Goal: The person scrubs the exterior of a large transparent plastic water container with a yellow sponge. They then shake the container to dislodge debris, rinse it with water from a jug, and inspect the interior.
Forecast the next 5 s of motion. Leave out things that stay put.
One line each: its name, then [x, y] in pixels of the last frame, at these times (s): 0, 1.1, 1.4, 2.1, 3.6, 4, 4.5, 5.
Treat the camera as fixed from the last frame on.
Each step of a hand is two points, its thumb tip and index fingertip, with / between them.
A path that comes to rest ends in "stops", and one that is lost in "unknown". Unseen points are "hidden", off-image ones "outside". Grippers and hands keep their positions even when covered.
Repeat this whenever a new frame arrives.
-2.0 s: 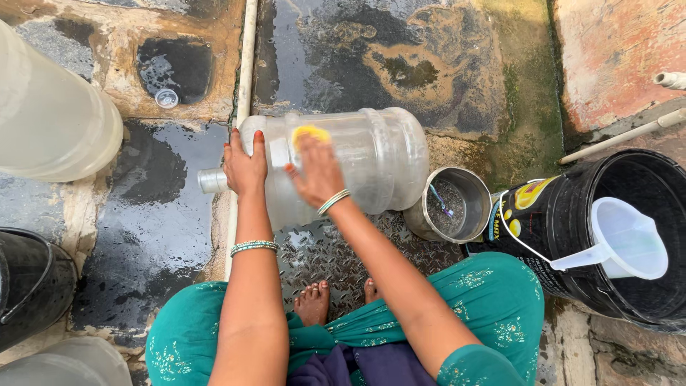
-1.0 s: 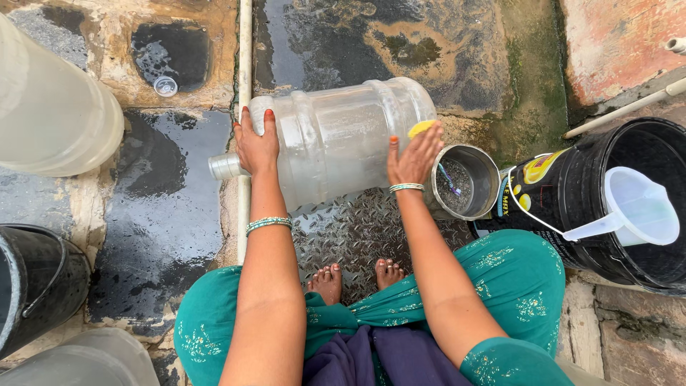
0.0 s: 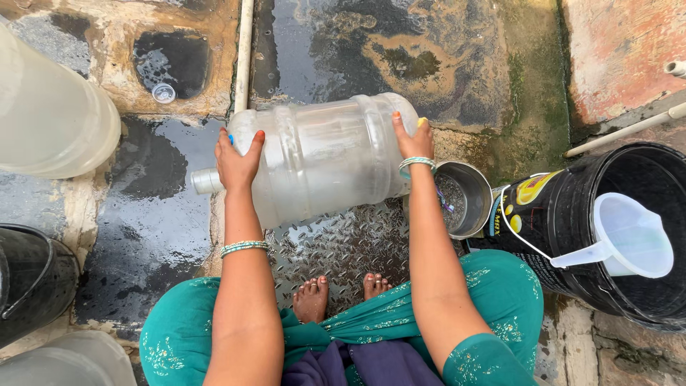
yellow sponge: [422, 123] [405, 137] [423, 134] [300, 153] [427, 164] [425, 143] [279, 143] [283, 174]
left hand: [261, 135]/[222, 130] [258, 128]/[223, 122] [231, 151]/[219, 149] [245, 133]/[238, 119] [230, 127]/[225, 121] [255, 143]/[227, 124] [248, 133]/[239, 118] [255, 127]/[248, 114]
right hand: [393, 116]/[424, 121] [375, 151]/[406, 133] [398, 129]/[413, 134] [288, 179]/[307, 142] [408, 148]/[433, 151] [407, 130]/[426, 148] [273, 169]/[284, 138] [272, 207]/[289, 167]

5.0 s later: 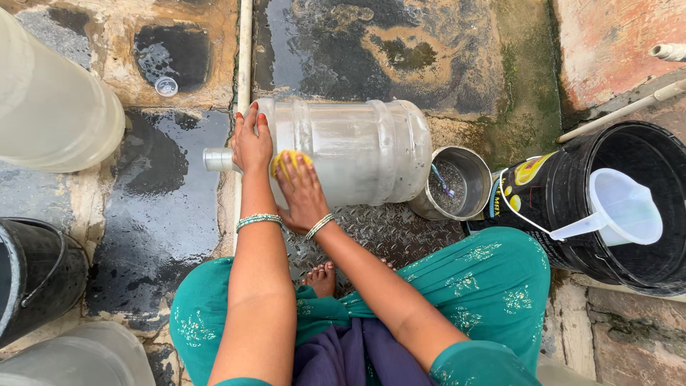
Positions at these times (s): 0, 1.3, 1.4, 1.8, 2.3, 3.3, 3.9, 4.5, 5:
large transparent plastic water container: [330, 152] [326, 151] [324, 150] [328, 148] [329, 136] [325, 144] [323, 138] [322, 135] [324, 157]
yellow sponge: [290, 163] [288, 121] [340, 106] [301, 133] [430, 132] [337, 130] [333, 150] [406, 176] [397, 191]
left hand: [262, 119]/[255, 107] [268, 120]/[255, 104] [269, 119]/[256, 103] [272, 112]/[260, 98] [265, 131]/[232, 124] [263, 121]/[252, 108] [262, 121]/[252, 107] [261, 117]/[247, 102] [212, 162]/[214, 194]
right hand: [281, 195]/[296, 157] [291, 139]/[293, 115] [329, 122]/[340, 103] [294, 168]/[302, 136] [410, 126]/[417, 131] [315, 158]/[339, 127] [320, 185]/[337, 151] [390, 167]/[409, 176] [402, 110]/[408, 123]

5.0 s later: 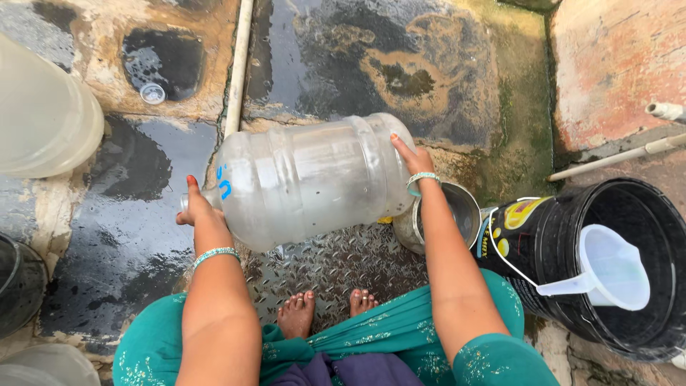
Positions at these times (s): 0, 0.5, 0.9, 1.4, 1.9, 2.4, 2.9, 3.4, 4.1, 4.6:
large transparent plastic water container: [311, 179] [331, 36] [314, 189] [302, 159] [322, 155] [378, 140] [368, 196] [401, 145] [394, 134] [366, 147]
left hand: [192, 176]/[191, 207] outside [121, 149]/[119, 145] [80, 151]/[79, 140] [93, 139]/[95, 139] [138, 117]/[146, 107] [205, 163]/[196, 181] [69, 147]/[53, 144] [73, 144]/[64, 129] [134, 114]/[154, 136]
right hand: [395, 140]/[400, 152] [624, 105]/[577, 52] [484, 156]/[469, 144] [487, 154]/[474, 141] [495, 152]/[479, 140] outside/[654, 215] [489, 155]/[505, 179] [632, 201]/[595, 139] [637, 258]/[644, 164] [552, 168]/[522, 143]

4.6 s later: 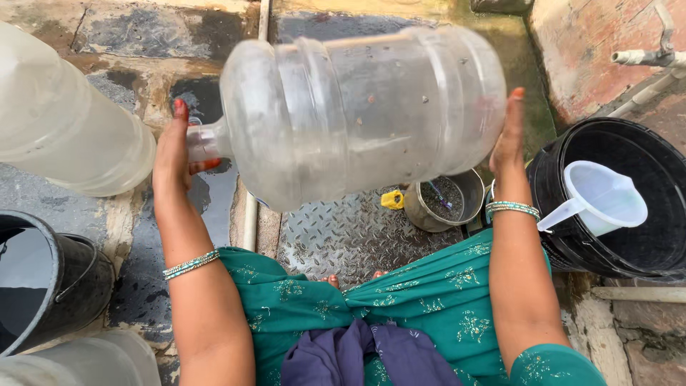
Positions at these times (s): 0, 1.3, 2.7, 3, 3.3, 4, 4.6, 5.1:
large transparent plastic water container: [354, 116] [363, 72] [362, 79] [352, 166] [390, 50] [356, 159] [371, 81] [355, 108]
left hand: [181, 112]/[195, 133] [162, 110]/[155, 101] [149, 101]/[172, 114] [209, 125]/[216, 148] [119, 121]/[148, 126] [218, 133]/[218, 152] [105, 103]/[141, 113] [179, 94]/[181, 94]
right hand: [508, 105]/[489, 99] [552, 107]/[551, 62] [537, 102]/[513, 81] [473, 117]/[478, 133] [602, 111]/[587, 52] [475, 111]/[486, 132] [556, 112]/[522, 79] [508, 102]/[507, 94]

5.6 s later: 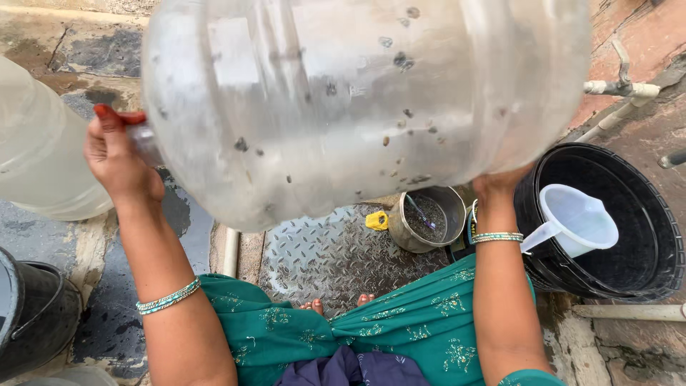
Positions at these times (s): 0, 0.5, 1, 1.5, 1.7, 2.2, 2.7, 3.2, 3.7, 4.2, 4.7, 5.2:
large transparent plastic water container: [359, 96] [337, 117] [337, 107] [316, 105] [369, 110] [350, 186] [354, 109] [330, 186] [365, 101] [357, 183] [378, 113] [352, 178]
left hand: [101, 113]/[137, 128] [149, 130]/[147, 129] [109, 116]/[129, 127] [114, 127]/[116, 121] [71, 137]/[89, 129] [212, 151]/[213, 172] [84, 127]/[86, 106] [175, 141]/[188, 164] [103, 116]/[118, 125] [216, 145]/[217, 172] [128, 132]/[127, 119] [207, 152]/[215, 181]
right hand: [527, 130]/[503, 98] [500, 131]/[491, 108] [520, 127]/[499, 102] [506, 137]/[497, 102] [555, 141]/[527, 95] [453, 141]/[461, 154] [599, 141]/[549, 88] [454, 136]/[450, 155] [578, 140]/[545, 87] [466, 139]/[467, 158] [579, 141]/[546, 99] [462, 137]/[470, 148]

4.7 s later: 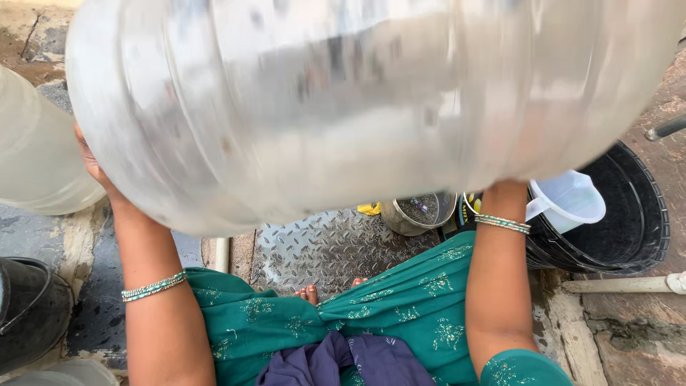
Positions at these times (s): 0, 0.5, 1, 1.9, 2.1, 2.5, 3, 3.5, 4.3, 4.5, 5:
large transparent plastic water container: [359, 96] [339, 166] [350, 82] [325, 61] [363, 106] [334, 159] [340, 91] [338, 147] [338, 96] [313, 143] [316, 62]
left hand: [102, 124]/[100, 111] [190, 144]/[201, 174] [75, 124]/[88, 111] [69, 122]/[68, 107] [80, 135]/[85, 121] [176, 129]/[187, 158] [74, 136]/[101, 112] [174, 131]/[194, 157] [50, 120]/[71, 134] [117, 129]/[146, 156] [56, 146]/[35, 125]
right hand: [561, 118]/[529, 76] [448, 120]/[457, 131] [556, 112]/[528, 72] [559, 117]/[533, 68] [547, 114]/[514, 72] [464, 117]/[466, 124] [550, 141]/[519, 88] [462, 117]/[464, 135] [509, 120]/[480, 91] [466, 119]/[449, 118] [565, 135]/[531, 82]

